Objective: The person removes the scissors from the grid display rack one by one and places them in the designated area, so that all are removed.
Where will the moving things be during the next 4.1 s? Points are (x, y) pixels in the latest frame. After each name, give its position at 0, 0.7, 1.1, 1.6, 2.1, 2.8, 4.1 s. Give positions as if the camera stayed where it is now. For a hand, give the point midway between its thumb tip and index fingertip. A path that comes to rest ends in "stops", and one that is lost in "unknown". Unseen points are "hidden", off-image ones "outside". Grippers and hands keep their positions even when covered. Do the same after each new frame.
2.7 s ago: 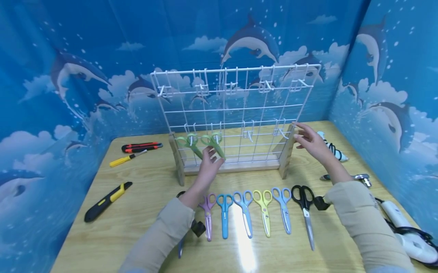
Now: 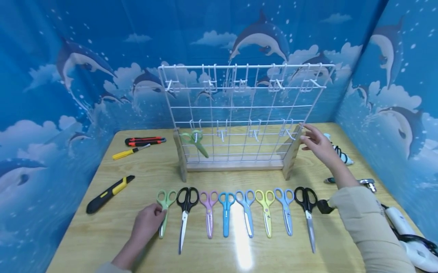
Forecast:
green safety scissors: (197, 144) (197, 144) (198, 145) (200, 149) (196, 154) (144, 186) (146, 205)
left hand: (163, 213) (193, 164) (197, 150) (198, 151) (192, 156) (141, 186) (143, 203)

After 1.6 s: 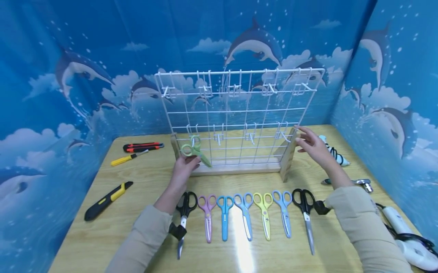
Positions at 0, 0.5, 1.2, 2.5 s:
green safety scissors: (197, 153) (194, 158) (142, 191) (144, 210)
left hand: (196, 155) (190, 160) (140, 191) (142, 208)

